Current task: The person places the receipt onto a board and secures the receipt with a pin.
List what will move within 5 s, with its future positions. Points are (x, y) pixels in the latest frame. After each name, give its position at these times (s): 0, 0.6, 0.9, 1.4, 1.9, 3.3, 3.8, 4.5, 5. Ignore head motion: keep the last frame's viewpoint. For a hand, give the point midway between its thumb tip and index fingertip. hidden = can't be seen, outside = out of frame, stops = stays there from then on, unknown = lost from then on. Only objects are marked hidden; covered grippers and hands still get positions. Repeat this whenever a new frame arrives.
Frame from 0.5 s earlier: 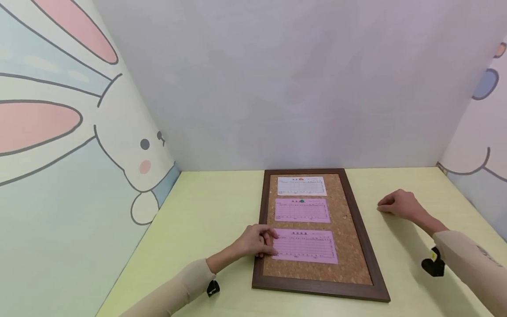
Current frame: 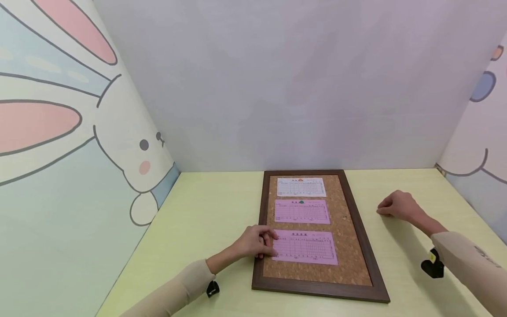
small push pin: (377, 211) (364, 206) (351, 203) (330, 212) (311, 230) (307, 234) stops
right hand: (383, 213) (370, 208) (356, 205) (334, 215) (314, 232) (309, 237) stops

